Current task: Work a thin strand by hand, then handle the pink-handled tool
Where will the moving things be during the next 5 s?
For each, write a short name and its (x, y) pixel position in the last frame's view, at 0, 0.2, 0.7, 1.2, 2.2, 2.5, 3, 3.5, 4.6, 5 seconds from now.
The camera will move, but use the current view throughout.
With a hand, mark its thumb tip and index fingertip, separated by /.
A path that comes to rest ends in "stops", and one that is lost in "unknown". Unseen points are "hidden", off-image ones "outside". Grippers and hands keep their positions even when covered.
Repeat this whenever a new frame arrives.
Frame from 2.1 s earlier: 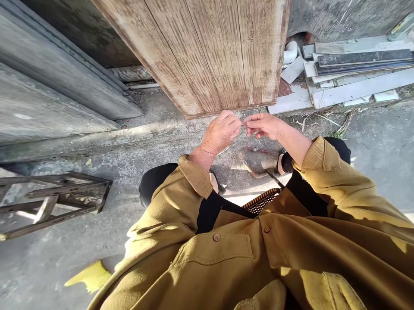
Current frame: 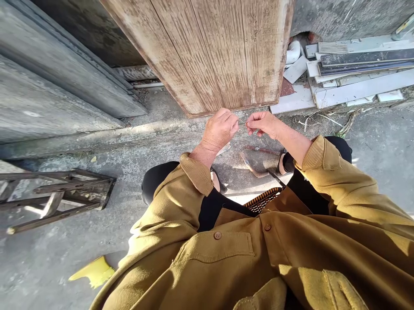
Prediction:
thin strand: (243, 122) (243, 122) (247, 126) (246, 130) (247, 131) (245, 130) (245, 129) (244, 128) (242, 125) (245, 127)
left hand: (234, 121)/(235, 125) (235, 123)/(238, 126) (245, 131)/(243, 135) (240, 131)/(240, 134) (243, 134)/(244, 136) (240, 132)/(242, 135) (240, 133)/(242, 135) (240, 133)/(242, 134) (247, 128)/(241, 129) (244, 129)/(241, 130)
right hand: (243, 126)/(247, 126) (240, 125)/(245, 124) (243, 126)/(245, 129) (247, 133)/(249, 134) (247, 134)/(246, 137) (246, 132)/(248, 138) (246, 130)/(246, 131) (247, 131)/(247, 135) (243, 126)/(240, 129) (244, 126)/(246, 126)

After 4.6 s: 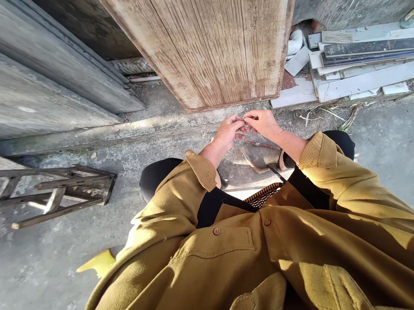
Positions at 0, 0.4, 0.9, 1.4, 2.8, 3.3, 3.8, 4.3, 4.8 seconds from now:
right hand: (243, 120)/(240, 123) (244, 120)/(246, 121) (244, 119)/(243, 120) (246, 123)/(248, 121) (247, 126)/(247, 125) (245, 130)/(246, 129) (240, 122)/(245, 120) (241, 125)/(245, 123) (243, 125)/(244, 125)

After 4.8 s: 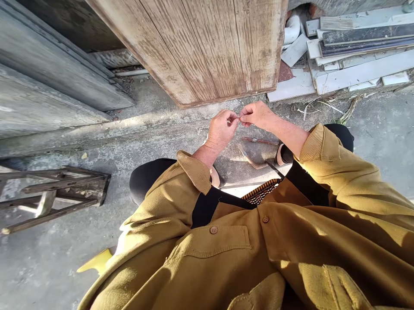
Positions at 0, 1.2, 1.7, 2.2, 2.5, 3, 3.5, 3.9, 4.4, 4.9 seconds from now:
thin strand: (238, 116) (237, 115) (235, 114) (234, 112) (235, 114) (236, 119) (238, 119) (238, 126) (237, 131) (236, 130)
left hand: (235, 121)/(237, 120) (233, 118)/(234, 119) (231, 115)/(231, 117) (227, 115)/(229, 116) (231, 118)/(233, 119) (229, 120)/(232, 119) (233, 123)/(236, 126) (232, 131)/(231, 137) (227, 135)/(227, 140) (226, 129)/(233, 133)
right hand: (238, 121)/(239, 120) (236, 119)/(240, 119) (236, 117)/(234, 118) (237, 115)/(230, 116) (238, 116)/(231, 118) (236, 117)/(236, 121) (239, 122)/(241, 127) (240, 129)/(239, 132) (242, 132)/(239, 136) (242, 129)/(238, 133)

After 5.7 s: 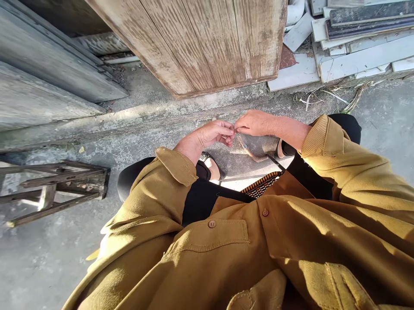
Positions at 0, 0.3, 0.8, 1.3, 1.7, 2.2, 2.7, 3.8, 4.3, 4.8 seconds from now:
thin strand: (234, 129) (234, 128) (233, 129) (232, 131) (233, 123) (231, 118) (230, 117) (234, 117) (232, 122) (231, 126)
left hand: (237, 137)/(232, 137) (237, 134)/(233, 139) (233, 136)/(229, 139) (229, 138)/(223, 138) (224, 120)/(228, 125) (223, 120)/(228, 120) (222, 119)/(226, 120) (228, 123)/(231, 123) (227, 128)/(230, 134) (226, 131)/(223, 137)
right hand: (237, 129)/(237, 134) (237, 128)/(238, 132) (238, 129)/(239, 132) (242, 132)/(239, 136) (236, 123)/(232, 128) (235, 119)/(233, 127) (236, 119)/(230, 123) (241, 121)/(236, 123) (238, 124)/(234, 127) (237, 126)/(235, 130)

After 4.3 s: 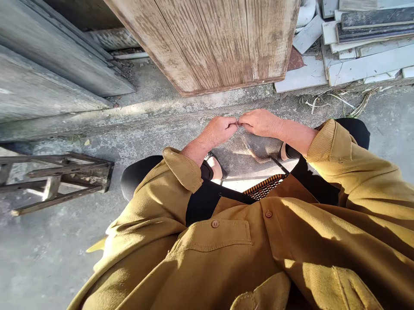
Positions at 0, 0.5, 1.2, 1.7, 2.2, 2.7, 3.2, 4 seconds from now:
thin strand: (238, 122) (237, 126) (239, 123) (241, 125) (240, 127) (242, 126) (241, 124) (246, 130)
right hand: (244, 125)/(240, 127) (243, 126)/(240, 130) (244, 125)/(240, 124) (246, 125)/(242, 128) (248, 126)/(245, 130) (249, 126)/(243, 127) (246, 124)/(244, 128) (250, 131)/(252, 130)

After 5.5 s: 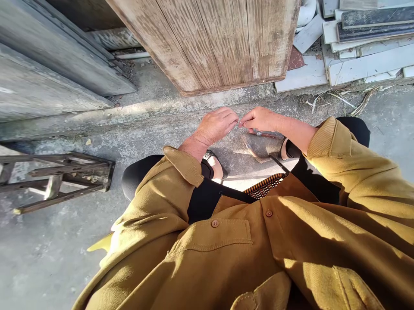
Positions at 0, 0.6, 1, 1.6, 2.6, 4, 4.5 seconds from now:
thin strand: (239, 121) (237, 115) (237, 116) (243, 119) (241, 109) (241, 112) (243, 116)
left hand: (235, 121)/(236, 125) (232, 116)/(233, 117) (232, 116)/(233, 116) (249, 131)/(248, 130) (241, 117)/(239, 116) (238, 120)/(240, 116) (237, 121)/(239, 123)
right hand: (243, 126)/(239, 129) (238, 120)/(241, 130) (239, 123)/(237, 124) (241, 118)/(240, 117) (248, 107)/(242, 110) (244, 113)/(244, 117) (244, 117)/(246, 119)

